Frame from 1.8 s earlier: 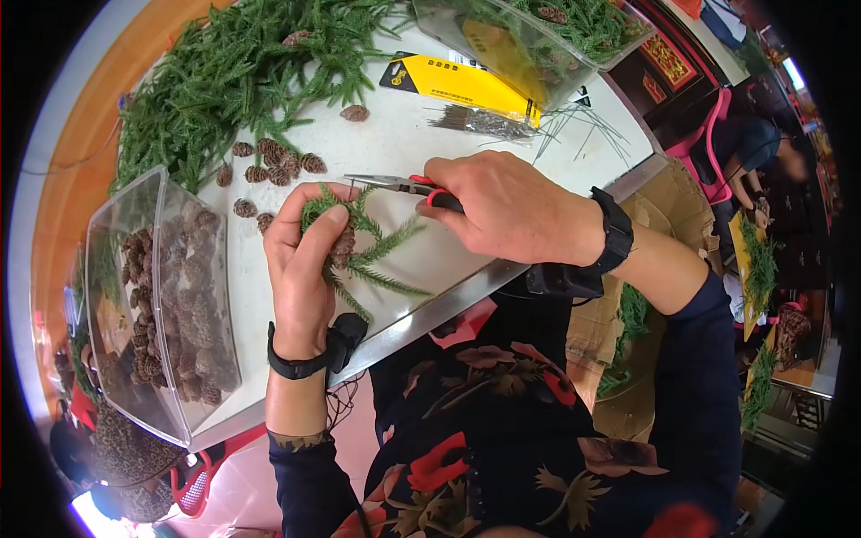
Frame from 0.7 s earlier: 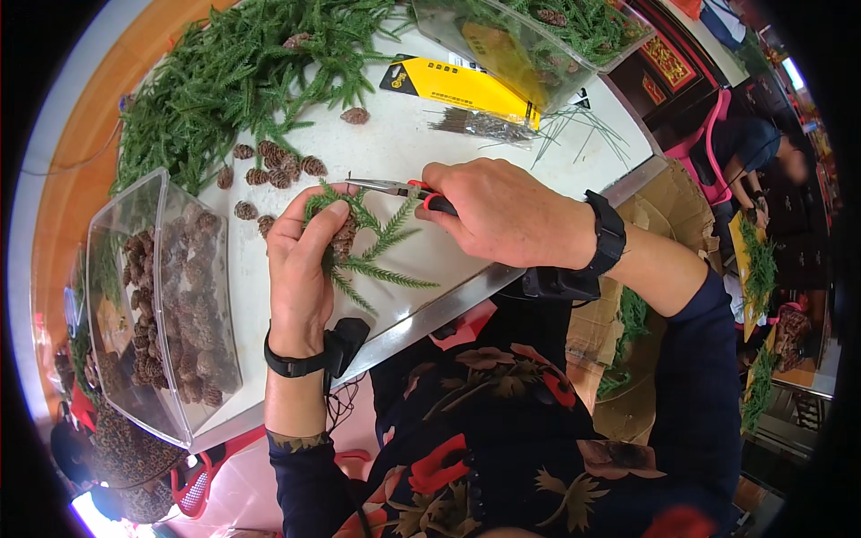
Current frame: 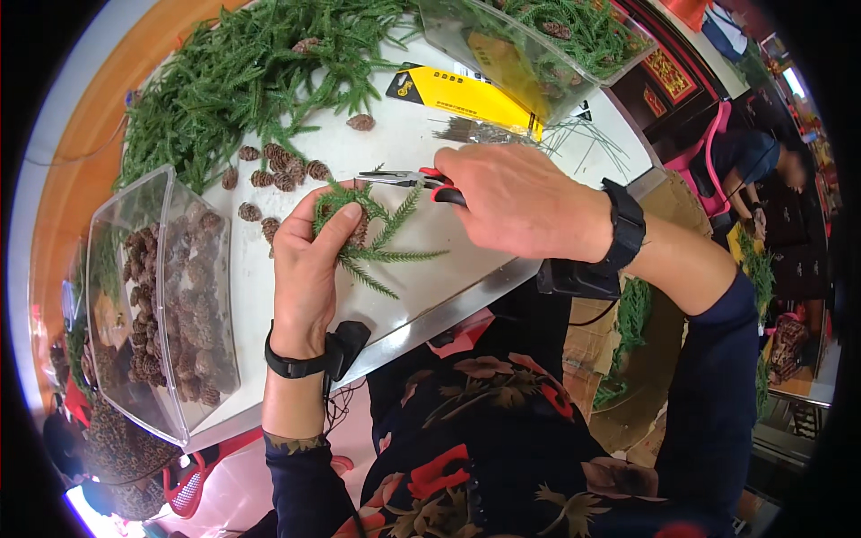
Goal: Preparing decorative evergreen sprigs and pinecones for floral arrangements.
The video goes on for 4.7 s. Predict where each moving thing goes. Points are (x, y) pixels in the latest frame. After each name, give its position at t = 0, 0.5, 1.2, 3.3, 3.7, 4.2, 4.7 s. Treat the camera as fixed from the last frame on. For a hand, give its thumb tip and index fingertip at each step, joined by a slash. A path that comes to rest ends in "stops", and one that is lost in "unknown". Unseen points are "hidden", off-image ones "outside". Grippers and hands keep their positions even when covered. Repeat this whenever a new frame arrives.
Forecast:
red-handled needle-nose pliers: (420, 180) (428, 195) (430, 206) (463, 209) (469, 202) stops
small brown pinecone: hidden (280, 247) (280, 247) (280, 247) (280, 247) (287, 253) (318, 205)
right hand: (462, 198)/(466, 181) (462, 220)/(455, 204) (448, 231)/(460, 218) (467, 230)/(458, 191) (460, 169)/(463, 152) (454, 118)/(458, 115) (455, 123)/(456, 123)

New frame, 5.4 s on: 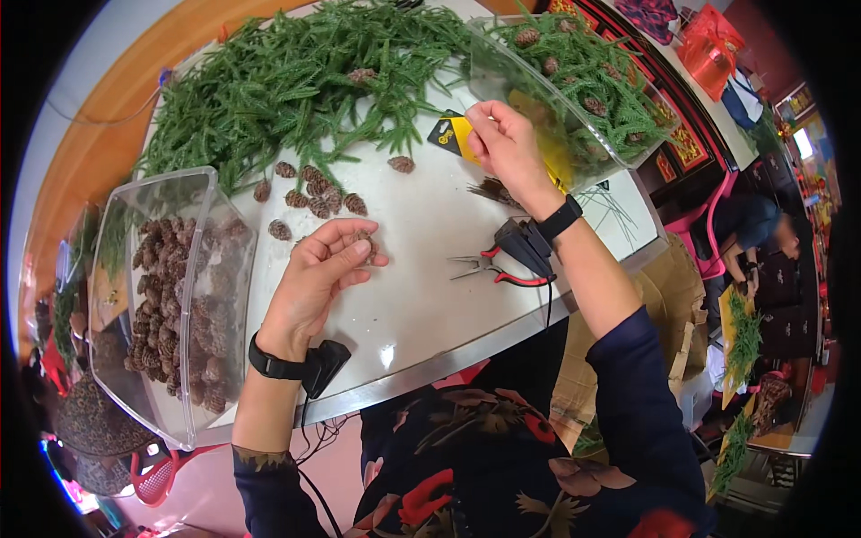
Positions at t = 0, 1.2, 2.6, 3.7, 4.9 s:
small brown pinecone: (361, 246) (347, 236) (340, 256) (354, 254) (355, 275)
thin floral wire: (459, 116) (362, 230) (355, 257) (366, 251) (365, 261)
left hand: (365, 242)/(374, 226) (354, 251)/(339, 222) (304, 241)/(335, 241) (329, 248)/(349, 238) (329, 251)/(349, 260)
right hand: (463, 122)/(456, 128) (379, 235)/(372, 219) (370, 258)/(373, 248) (379, 245)/(378, 237) (381, 250)/(384, 242)

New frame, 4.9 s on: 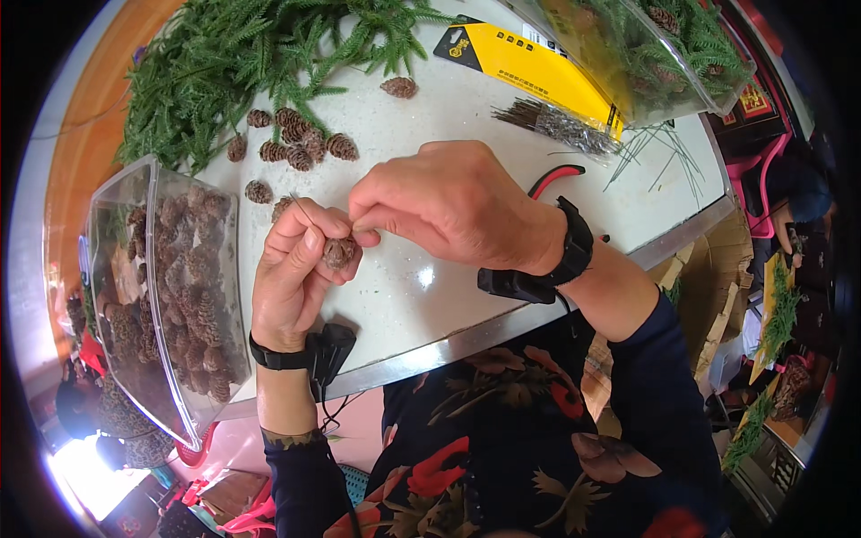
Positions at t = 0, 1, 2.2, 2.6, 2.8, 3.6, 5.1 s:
small brown pinecone: (338, 252) (357, 244) (363, 252) (354, 245) (336, 232) (362, 246) (351, 236)
thin floral wire: (350, 231) (353, 221) (358, 222) (365, 215) (344, 203) (355, 205) (364, 203)
left hand: (302, 225)/(333, 229) (344, 227)/(355, 224) (349, 229)/(367, 229) (339, 224)/(354, 222) (318, 213)/(329, 211) (352, 231)/(376, 221) (342, 232)/(373, 235)
right hand: (369, 216)/(370, 205) (366, 205)/(361, 195) (373, 220)/(374, 220) (368, 188)/(361, 183) (375, 174)/(366, 170) (365, 212)/(358, 214) (384, 211)/(361, 209)

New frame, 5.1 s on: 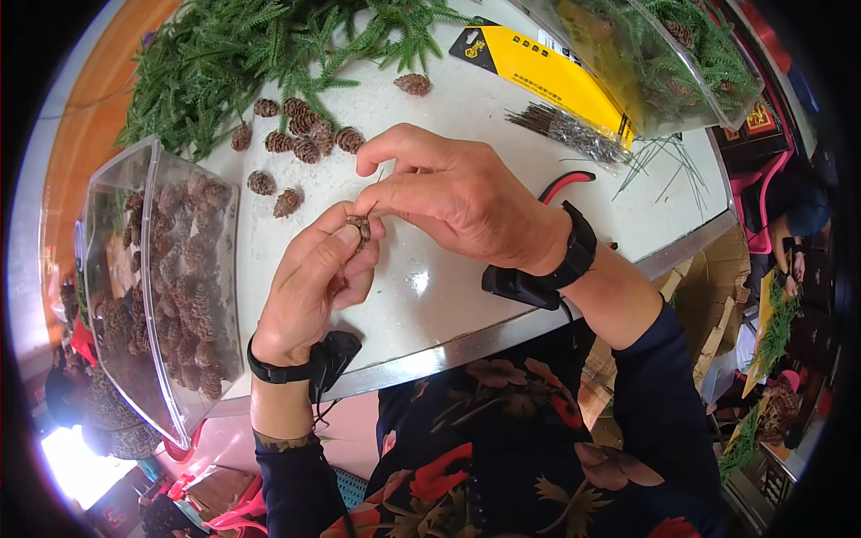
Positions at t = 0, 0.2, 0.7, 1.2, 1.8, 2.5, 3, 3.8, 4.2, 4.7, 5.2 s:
small brown pinecone: (357, 230) (356, 230) (310, 245) (330, 236) (349, 228) (361, 234) (362, 234) (360, 257) (356, 234) (364, 230) (409, 153)
thin floral wire: (373, 196) (365, 215) hidden hidden (361, 189) (363, 220) (371, 218) (365, 221) (365, 199) (370, 198) (429, 139)
left hand: (348, 225)/(379, 230) (351, 225)/(380, 232) (305, 242)/(331, 223) (151, 313)/(171, 274) (340, 227)/(369, 229) (353, 229)/(382, 235) (373, 236)/(375, 224) (339, 235)/(389, 251) (369, 236)/(377, 220) (367, 232)/(380, 226) (351, 209)/(358, 198)
right hand: (393, 206)/(369, 202) (394, 207)/(370, 207) (394, 192)/(366, 187) (411, 138)/(383, 120) (406, 195)/(383, 180) (401, 214)/(374, 211) (401, 214)/(391, 211) (396, 223)/(371, 220) (377, 213)/(369, 188) (389, 205)/(392, 203) (429, 146)/(447, 153)

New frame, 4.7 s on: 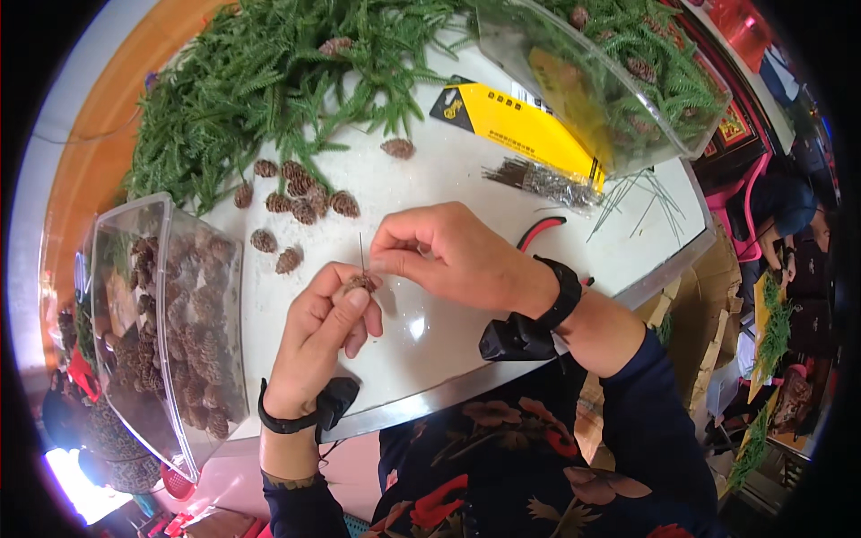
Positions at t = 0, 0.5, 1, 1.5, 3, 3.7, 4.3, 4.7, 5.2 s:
small brown pinecone: (359, 286) (397, 213) (417, 176) stops
thin floral wire: (363, 260) (414, 200) (447, 174) stops
left hand: (362, 288)/(374, 282) (347, 267)/(352, 256) (332, 255)/(346, 262) (338, 252)/(347, 259) (352, 281)/(358, 269) (346, 264)/(341, 236) (375, 294)/(368, 272) (382, 351)/(377, 333) (434, 479)/(423, 460)
right hand: (381, 263)/(383, 261) (415, 206)/(432, 211) (453, 163)/(472, 164) (364, 111)/(377, 113) (450, 264)/(454, 256) (563, 182)/(569, 174) (575, 180)/(579, 173) (572, 171)/(576, 160) (575, 160)/(575, 144)

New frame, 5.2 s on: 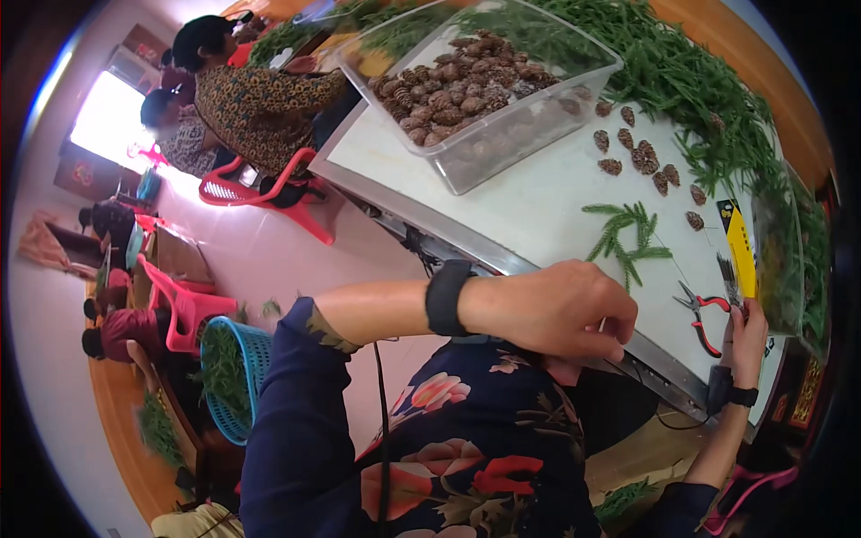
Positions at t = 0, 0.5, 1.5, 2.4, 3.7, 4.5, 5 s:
red-handled needle-nose pliers: (698, 308) (698, 308) (698, 308) (698, 311) (680, 221) (668, 176) (664, 186)
evergreen sprig with wire stem: (626, 239) (626, 239) (626, 239) (626, 239) (661, 191) (651, 167) (644, 194)
left hand: (615, 358)/(610, 342) (509, 505)/(516, 470) (595, 401)/(598, 372) (640, 220)/(645, 206) (648, 178)/(648, 163) (643, 164)/(640, 147) (635, 153)/(642, 167)
right hand: (739, 308)/(744, 301) (736, 308)/(743, 306) (728, 306)/(738, 303) (707, 339)/(715, 308) (667, 245)/(682, 244) (660, 204)/(673, 201) (665, 214)/(679, 197)

